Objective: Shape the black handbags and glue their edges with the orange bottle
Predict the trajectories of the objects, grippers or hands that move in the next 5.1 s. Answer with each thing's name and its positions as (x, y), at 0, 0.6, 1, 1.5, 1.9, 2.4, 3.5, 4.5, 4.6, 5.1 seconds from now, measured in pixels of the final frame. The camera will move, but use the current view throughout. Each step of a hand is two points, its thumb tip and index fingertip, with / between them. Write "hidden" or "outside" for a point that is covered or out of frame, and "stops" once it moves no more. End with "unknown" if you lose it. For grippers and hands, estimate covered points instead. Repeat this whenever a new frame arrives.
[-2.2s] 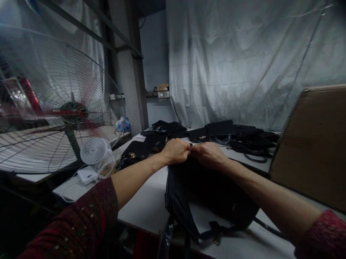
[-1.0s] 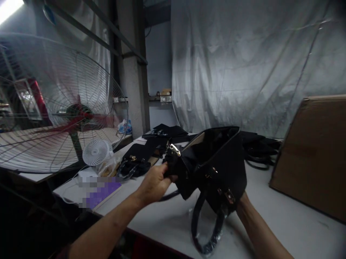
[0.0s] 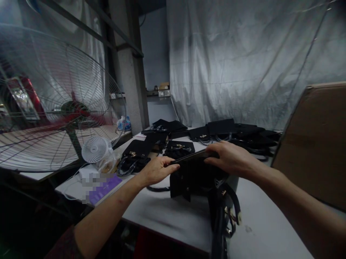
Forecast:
left hand: (179, 167)/(178, 170) (182, 165)/(186, 164) (183, 164)/(185, 164) (190, 162)/(190, 166) (190, 163)/(190, 167) (188, 161)/(188, 166) (207, 156)/(208, 157) (215, 156)/(215, 156) (215, 156)/(216, 156) (216, 159)/(221, 156)
right hand: (207, 160)/(207, 157) (208, 154)/(210, 159) (211, 155)/(214, 157) (213, 153)/(213, 151) (214, 152)/(210, 146) (213, 153)/(211, 151) (224, 152)/(220, 148) (232, 152)/(228, 146) stops

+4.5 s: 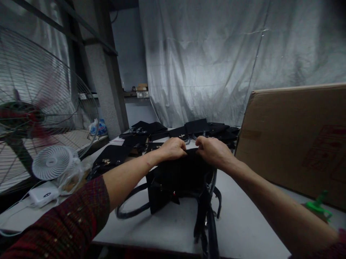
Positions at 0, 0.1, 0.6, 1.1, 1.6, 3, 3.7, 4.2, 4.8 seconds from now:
black handbag with gold clasp: (182, 181) (183, 181) (182, 183) (189, 181) (194, 190) (195, 191) (196, 188) (197, 191) (199, 192)
left hand: (186, 155)/(186, 155) (186, 155)/(187, 155) (186, 158)/(191, 155) (180, 150)/(178, 153) (175, 154)/(179, 144) (182, 147)/(181, 147) (180, 146)/(180, 146) stops
right hand: (200, 150)/(197, 145) (200, 150)/(197, 145) (200, 149)/(198, 145) (208, 146)/(212, 149) (210, 169)/(211, 160) (213, 169)/(209, 168) (217, 161)/(215, 164) (209, 156)/(209, 158) (193, 148)/(195, 151)

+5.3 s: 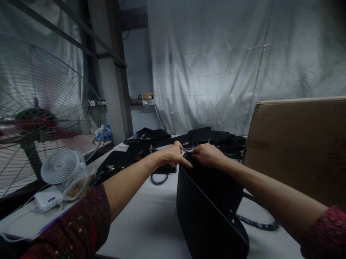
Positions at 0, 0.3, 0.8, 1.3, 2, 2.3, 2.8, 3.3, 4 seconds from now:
left hand: (191, 169)/(183, 151) (176, 169)/(183, 163) (178, 167)/(185, 164) (180, 167)/(185, 163) (182, 167)/(187, 164) (185, 162)/(184, 162) (185, 162)/(184, 161) (186, 162)/(185, 162) (187, 159)/(186, 161)
right hand: (193, 156)/(193, 158) (198, 160)/(200, 165) (190, 159)/(187, 157) (187, 161)/(187, 161) (187, 159)/(188, 161) (189, 157)/(190, 155) (192, 160)/(189, 157) stops

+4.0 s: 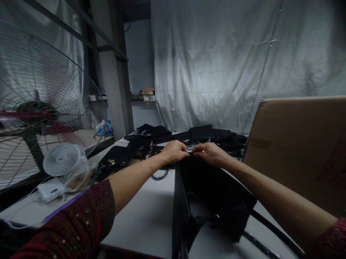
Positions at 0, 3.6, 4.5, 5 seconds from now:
black handbag with gold clasp: (211, 198) (182, 202) (199, 134) (233, 134)
left hand: (189, 155)/(187, 157) (167, 201)/(158, 188) unknown
right hand: (195, 154)/(192, 155) (205, 175)/(198, 179) (200, 132)/(201, 132) (199, 146)/(199, 146)

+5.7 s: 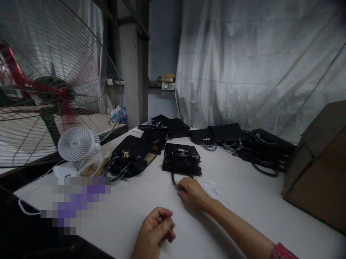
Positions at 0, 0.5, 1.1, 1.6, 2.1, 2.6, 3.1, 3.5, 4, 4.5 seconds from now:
black handbag with gold clasp: (182, 159) (207, 208) (200, 207) (225, 211) (232, 210) (240, 211) (244, 203) (255, 215) (269, 239) (250, 239)
left hand: (172, 218)/(171, 217) (197, 222)/(196, 224) (228, 206)/(232, 200) (237, 151)/(226, 151) (186, 207)/(188, 201) (210, 194)/(194, 171) (221, 212)/(223, 201) (222, 243)/(228, 228) (212, 210)/(203, 208) (194, 204)/(195, 197)
right hand: (181, 195)/(178, 191) outside outside/(260, 258) outside outside/(324, 240) outside (264, 239)/(247, 222) (245, 192)/(246, 190) outside outside/(294, 236)

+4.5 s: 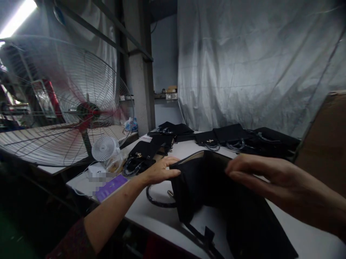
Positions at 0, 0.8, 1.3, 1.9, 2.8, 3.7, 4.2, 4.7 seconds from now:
black handbag with gold clasp: (224, 201) (220, 206) (222, 206) (218, 206) (218, 204) (209, 202) (218, 204) (212, 201)
left hand: (181, 174)/(184, 172) (183, 171)/(186, 163) (183, 171)/(186, 164) (185, 170)/(188, 166) (182, 167)/(185, 170) (193, 160)/(193, 163) (195, 161)/(194, 163) (196, 162)/(196, 165)
right hand: (230, 178)/(228, 180) (202, 160)/(201, 163) (193, 163)/(194, 163) (193, 160)/(200, 165) (200, 156)/(197, 153) (201, 157)/(200, 158) (213, 156)/(209, 152) (213, 155)/(208, 152)

